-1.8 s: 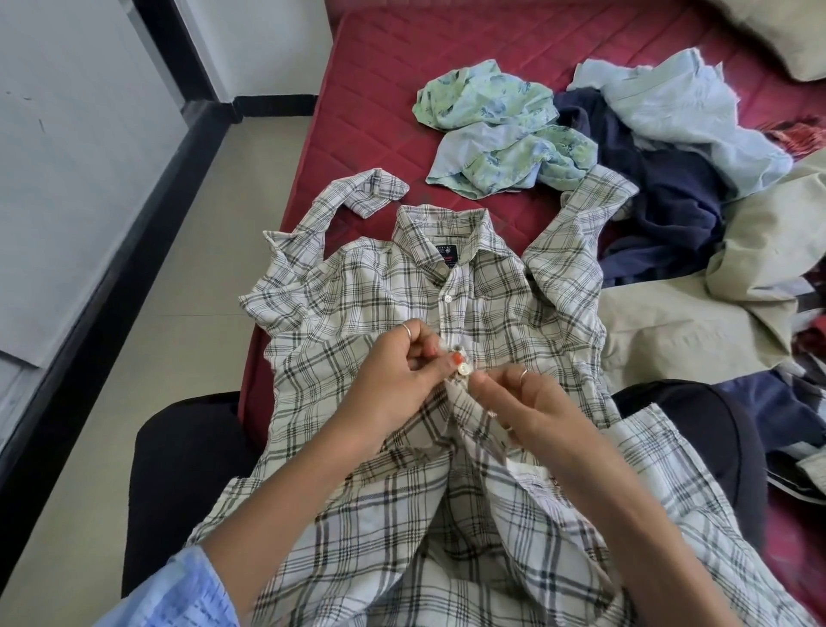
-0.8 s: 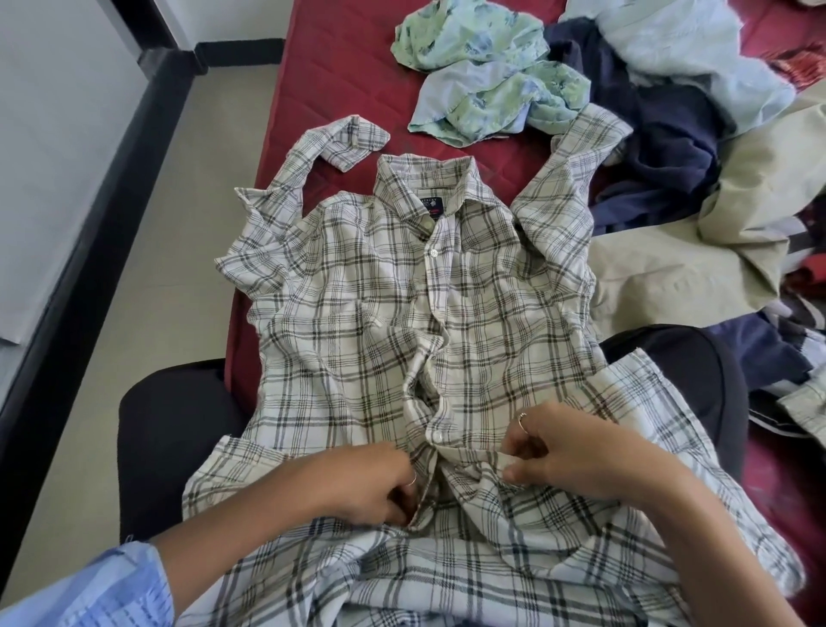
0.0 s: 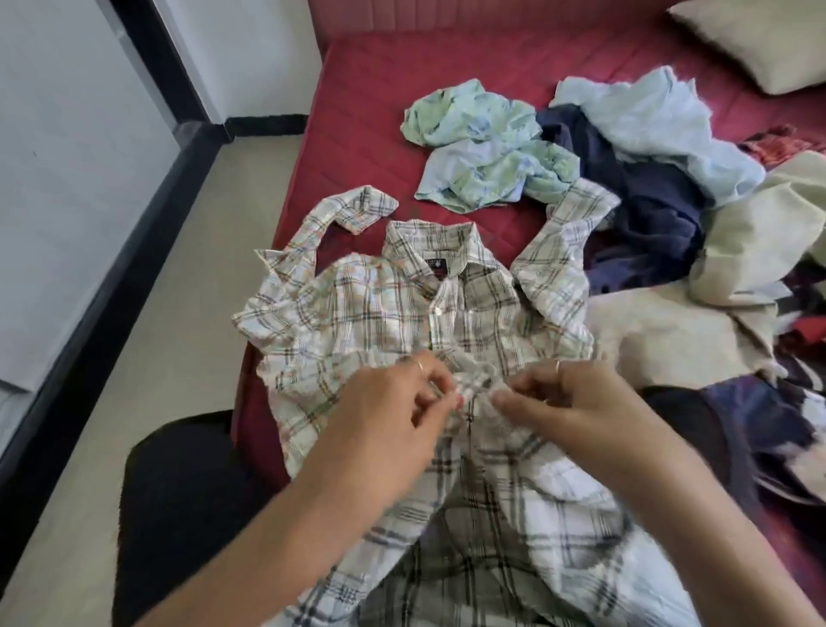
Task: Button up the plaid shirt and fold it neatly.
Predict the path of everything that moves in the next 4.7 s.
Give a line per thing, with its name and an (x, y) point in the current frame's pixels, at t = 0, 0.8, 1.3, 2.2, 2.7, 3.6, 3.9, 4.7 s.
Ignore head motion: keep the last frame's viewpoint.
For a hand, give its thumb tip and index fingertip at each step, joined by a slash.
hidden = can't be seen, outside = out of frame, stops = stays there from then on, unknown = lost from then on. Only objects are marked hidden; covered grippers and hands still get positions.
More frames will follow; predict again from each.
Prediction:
white plaid shirt: (458, 401) (461, 394) (461, 393) (451, 398) (453, 404) (455, 414) (449, 425) (451, 435)
left hand: (461, 394)/(471, 386) (481, 412)/(486, 409) (471, 400)/(475, 388) (457, 385)/(458, 383) (454, 373)/(432, 361) (458, 382)/(460, 379) (447, 458)/(423, 493) (424, 437)/(400, 473)
right hand: (484, 395)/(499, 414) (479, 393)/(486, 407) (489, 400)/(470, 411) (459, 403)/(458, 388) (463, 387)/(458, 398) (470, 378)/(442, 388) (461, 424)/(454, 435) (517, 463)/(545, 471)

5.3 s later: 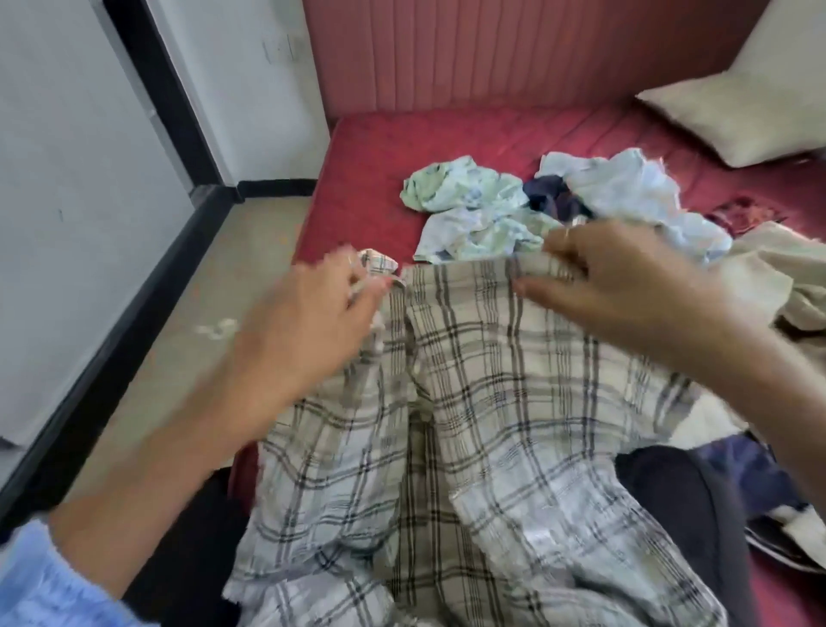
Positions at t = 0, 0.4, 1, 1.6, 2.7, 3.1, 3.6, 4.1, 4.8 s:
white plaid shirt: (458, 407) (441, 443) (453, 431) (464, 433) (458, 448) (457, 449) (451, 442) (445, 442) (438, 440)
left hand: (392, 270)/(369, 299) (443, 398)/(435, 406) (486, 450)/(485, 434) (482, 437)/(486, 437) (458, 425)/(459, 413) (450, 431)/(465, 411) (448, 422)/(454, 415) (450, 446)/(440, 436) (368, 340)/(368, 342)
right hand: (509, 275)/(564, 291) (458, 447)/(467, 456) (494, 405)/(493, 416) (509, 399)/(514, 413) (485, 416)/(471, 434) (465, 437)/(469, 442) (449, 438)/(449, 436) (450, 469)/(458, 458) (501, 335)/(495, 332)

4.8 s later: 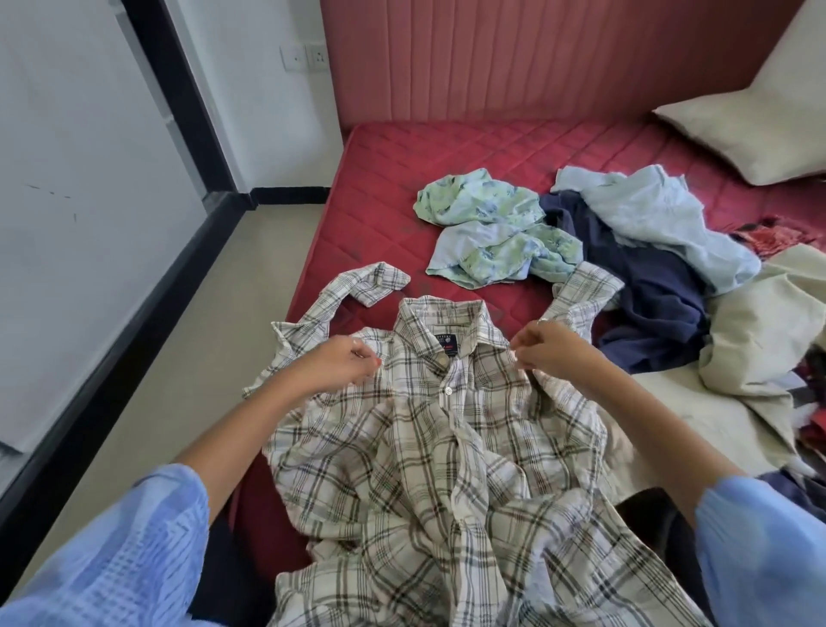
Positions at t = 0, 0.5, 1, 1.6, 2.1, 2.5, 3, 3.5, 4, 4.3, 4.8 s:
white plaid shirt: (452, 472) (443, 437) (441, 429) (429, 236) outside outside (631, 79) (500, 120) (492, 43) (424, 45) (465, 106)
left hand: (380, 363)/(379, 365) (376, 327)/(360, 321) (372, 320)/(367, 308) outside unknown
right hand: (519, 360)/(514, 357) (511, 348)/(498, 344) (491, 365)/(517, 371) outside unknown

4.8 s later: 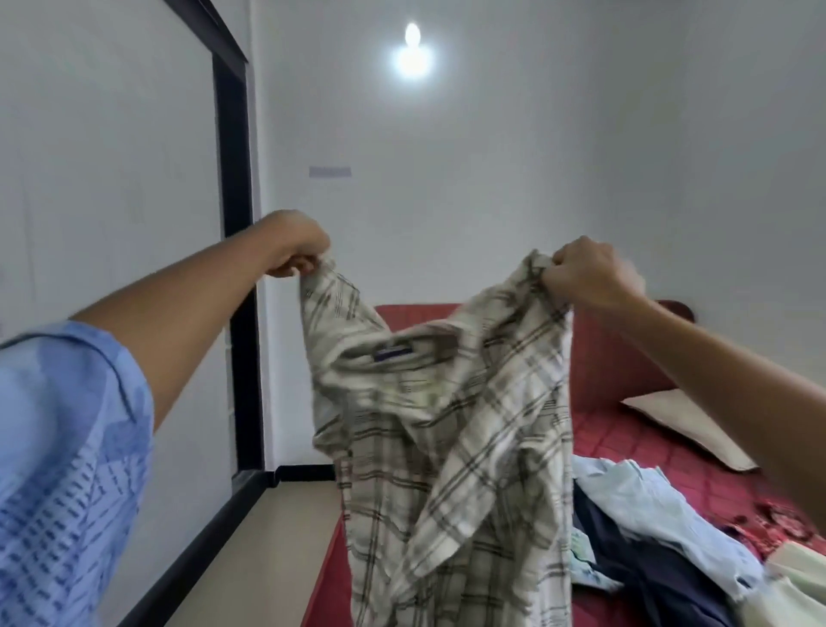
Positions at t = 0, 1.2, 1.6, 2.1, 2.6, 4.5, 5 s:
white plaid shirt: (458, 478) (467, 316) (464, 591) outside outside outside hidden
left hand: (310, 247)/(317, 259) outside (326, 386)/(298, 417) (357, 534)/(360, 523) (341, 570)/(316, 584) outside unknown
right hand: (541, 261)/(556, 273) outside (596, 388)/(610, 385) (549, 521)/(568, 531) (536, 546)/(551, 522) (310, 513)/(317, 498) unknown

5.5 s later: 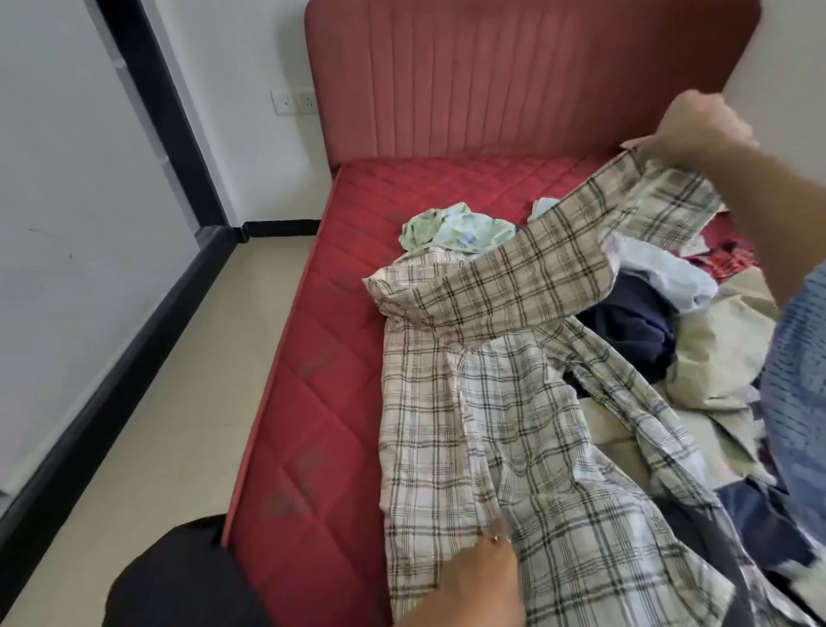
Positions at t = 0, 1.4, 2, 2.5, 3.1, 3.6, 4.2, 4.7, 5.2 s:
white plaid shirt: hidden (497, 386) (491, 427) (495, 456) (486, 469) (499, 487) (482, 497) (460, 475) (479, 492)

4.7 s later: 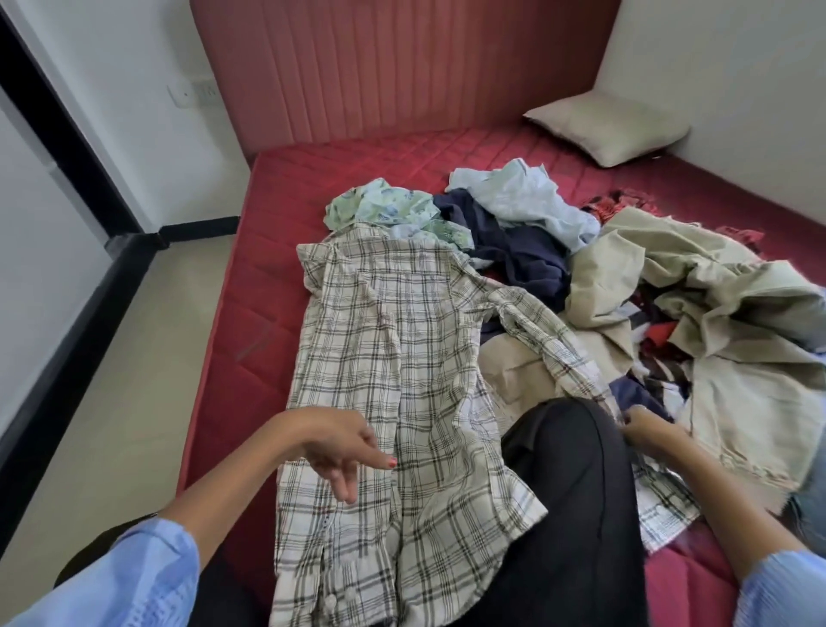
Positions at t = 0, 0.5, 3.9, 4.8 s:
white plaid shirt: (400, 420) (401, 413) (344, 371) (355, 421)
left hand: (396, 459)/(375, 463) (513, 325)/(507, 324) (102, 230)/(129, 248) (397, 478)/(390, 477)
right hand: (616, 432)/(623, 442) (555, 331)/(561, 317) (338, 294)/(360, 315) (339, 492)/(330, 490)

